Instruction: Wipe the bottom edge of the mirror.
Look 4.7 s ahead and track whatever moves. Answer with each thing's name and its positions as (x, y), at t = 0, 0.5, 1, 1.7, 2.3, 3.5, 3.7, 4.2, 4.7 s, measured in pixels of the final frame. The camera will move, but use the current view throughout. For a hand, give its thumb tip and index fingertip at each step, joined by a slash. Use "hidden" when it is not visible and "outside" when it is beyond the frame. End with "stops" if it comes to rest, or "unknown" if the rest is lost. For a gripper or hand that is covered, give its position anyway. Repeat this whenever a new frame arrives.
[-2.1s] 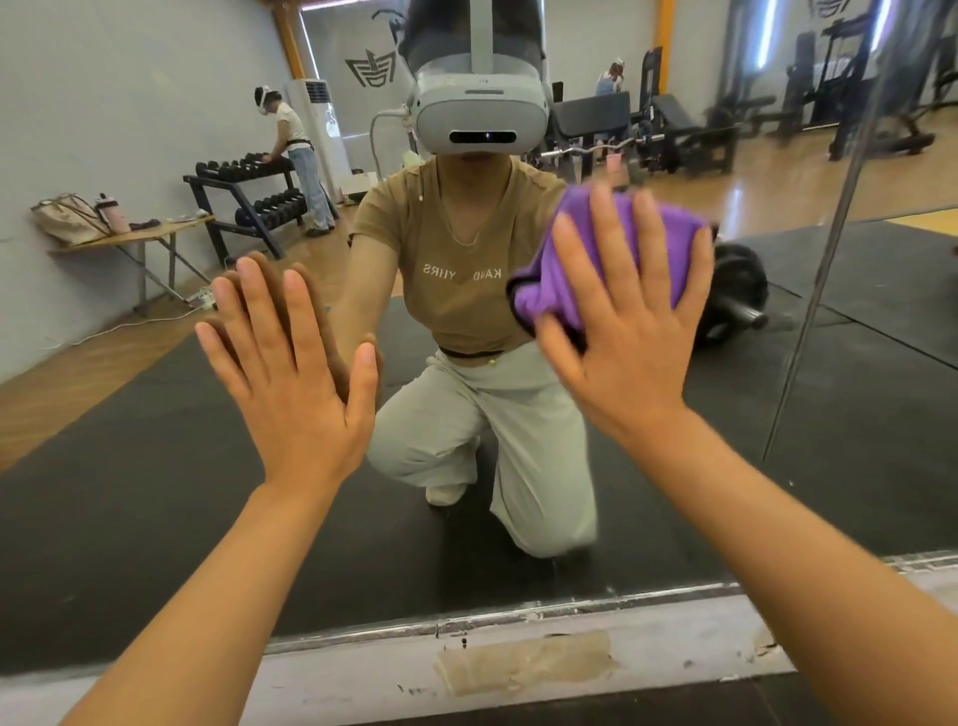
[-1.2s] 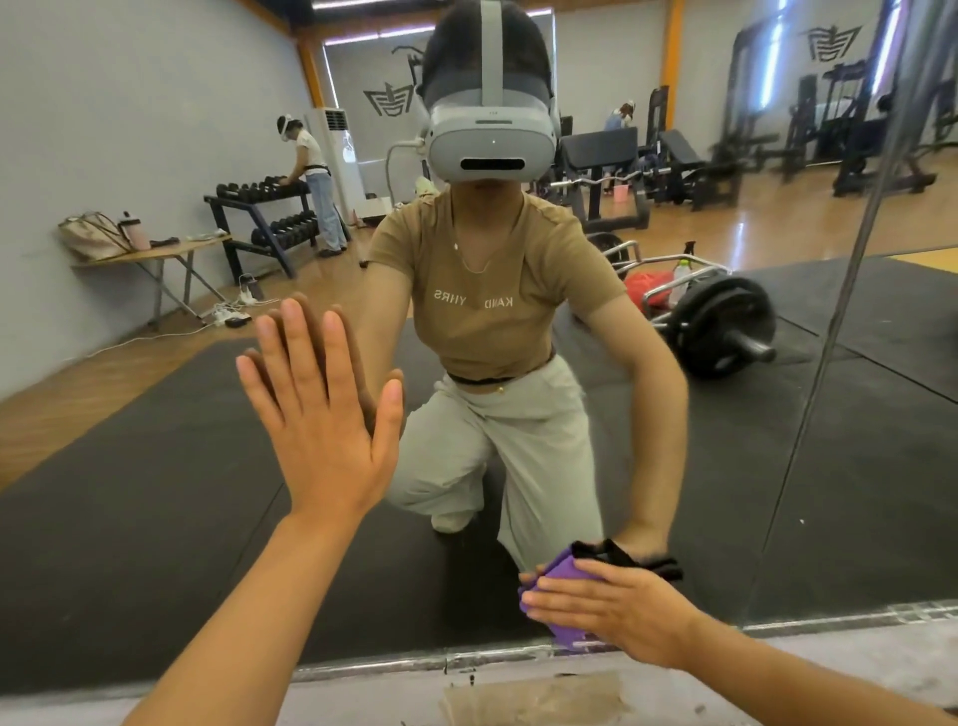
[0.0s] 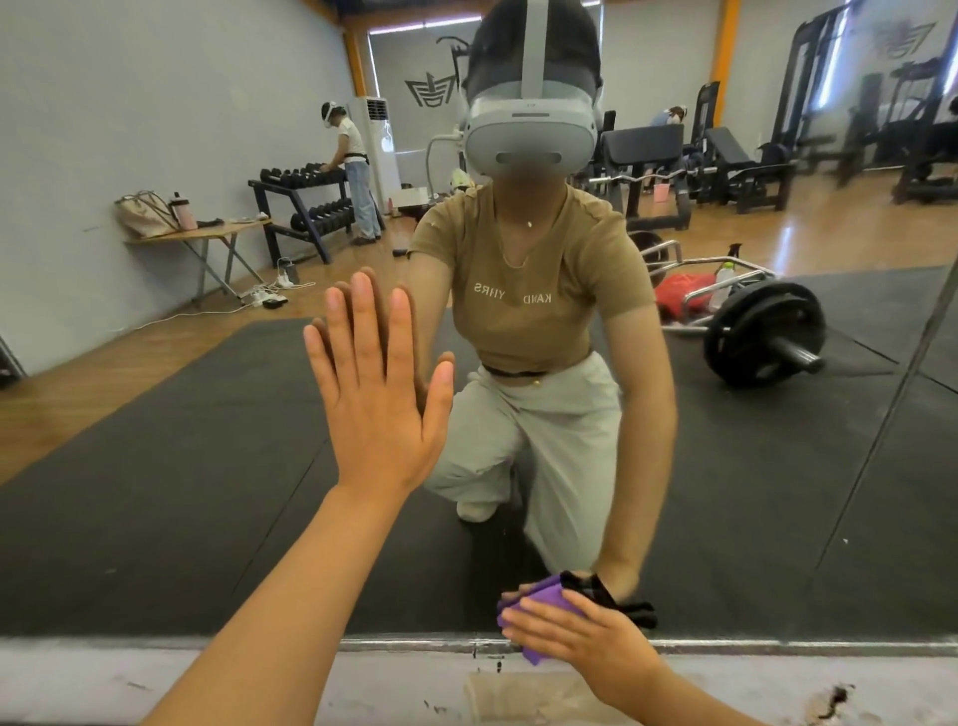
purple cleaning cloth: (551, 614) (551, 339) (523, 337) (505, 618) (545, 272) (506, 476) (489, 327) (445, 385) (526, 196)
left hand: (438, 348)/(375, 286) (433, 351)/(380, 282) (389, 362)/(364, 286) (396, 365)/(372, 294) (396, 365)/(371, 292) (379, 403)/(327, 331) (376, 406)/(327, 332) (348, 423)/(316, 360) (361, 447)/(322, 385)
right hand: (540, 660)/(500, 648) (507, 379)/(479, 317) (490, 381)/(463, 314) (518, 602)/(480, 561) (482, 317)/(493, 227) (474, 494)/(452, 439) (450, 353)/(434, 277) (419, 425)/(382, 374) (481, 221)/(464, 129)

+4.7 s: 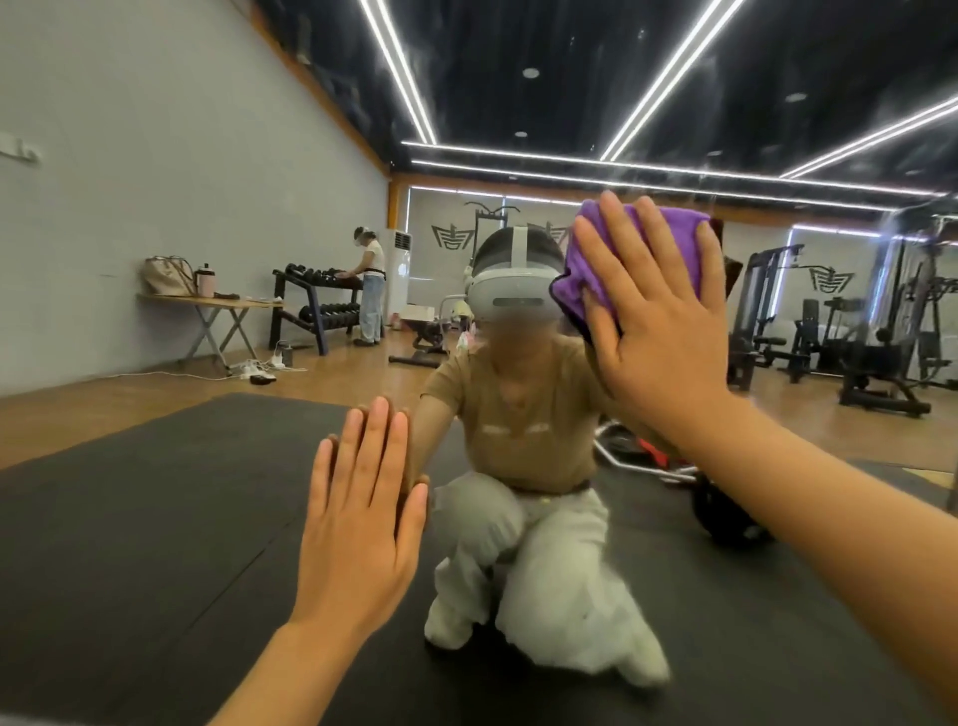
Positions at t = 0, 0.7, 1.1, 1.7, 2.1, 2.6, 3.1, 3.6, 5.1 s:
purple cleaning cloth: (636, 266) (514, 580) (604, 356) outside (525, 459) (395, 644) (413, 614) (424, 551) (575, 714)
left hand: (418, 478)/(395, 406) (407, 492)/(390, 417) (408, 495)/(390, 420) (398, 538)/(376, 467) (341, 539)/(367, 475) (335, 534)/(347, 471) (312, 558)/(309, 484) (316, 556)/(306, 486) (414, 573)/(302, 495)
right hand: (593, 279)/(594, 209) (520, 620)/(461, 580) (557, 380)/(563, 313) outside (486, 484)/(477, 419) (390, 699)/(342, 636) (413, 647)/(358, 601) (397, 593)/(374, 529) outside/(525, 697)

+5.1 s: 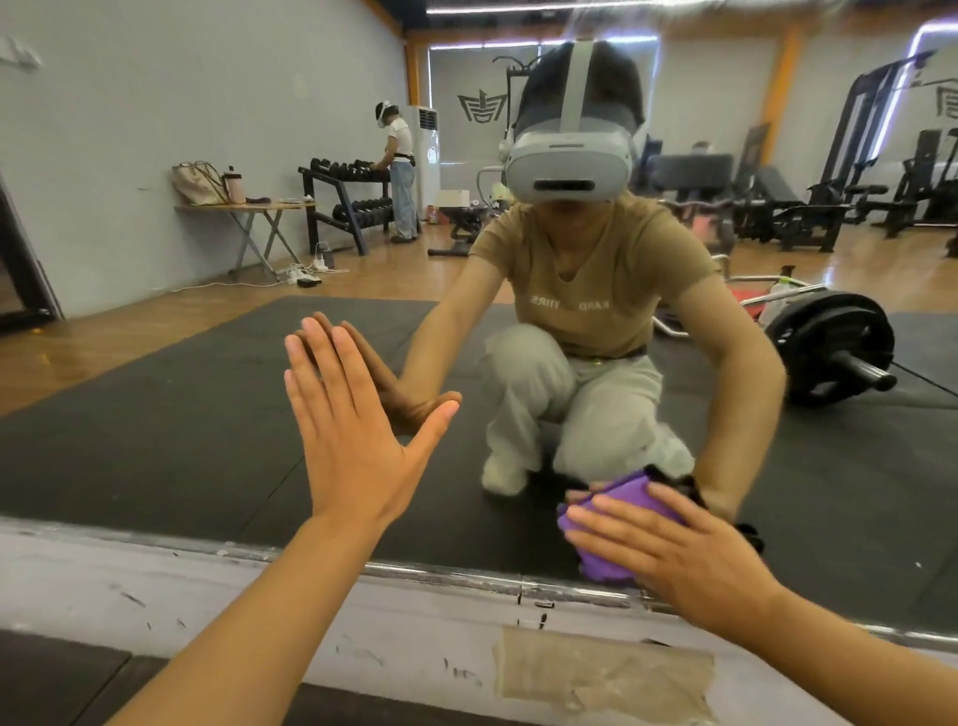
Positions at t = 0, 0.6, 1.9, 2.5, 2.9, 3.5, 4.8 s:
purple cleaning cloth: (626, 524) (564, 315) (442, 323) (429, 214) (358, 320) (196, 404) (252, 399)
left hand: (452, 395)/(327, 326) (413, 408)/(331, 326) (285, 387)/(222, 260) (297, 345)/(237, 184) (151, 384)/(104, 214) (137, 383)/(110, 231) (127, 397)/(110, 229)
right hand: (634, 545)/(574, 509) (526, 347)/(515, 274) (467, 350)/(379, 295) (420, 254)/(358, 184) (373, 361)/(290, 285) (220, 445)/(121, 394) (244, 439)/(209, 379)

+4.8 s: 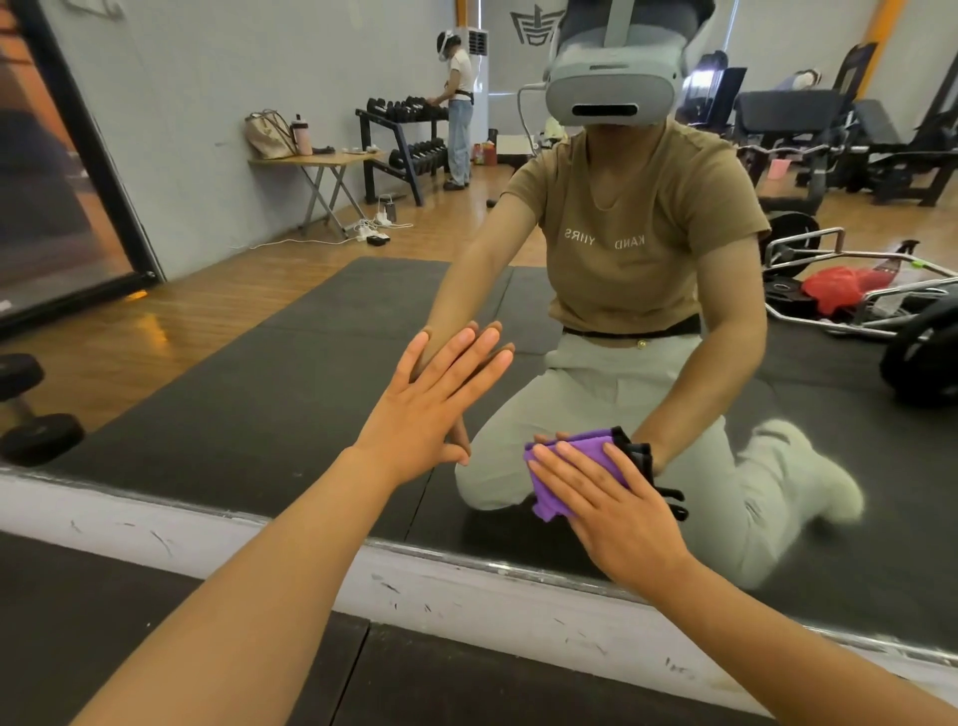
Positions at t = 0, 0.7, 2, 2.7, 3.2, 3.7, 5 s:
purple cleaning cloth: (581, 472) (552, 426) outside outside outside outside outside
left hand: (459, 459)/(498, 337) (466, 458)/(474, 348) outside unknown
right hand: (572, 504)/(542, 452) (568, 457)/(515, 408) outside unknown

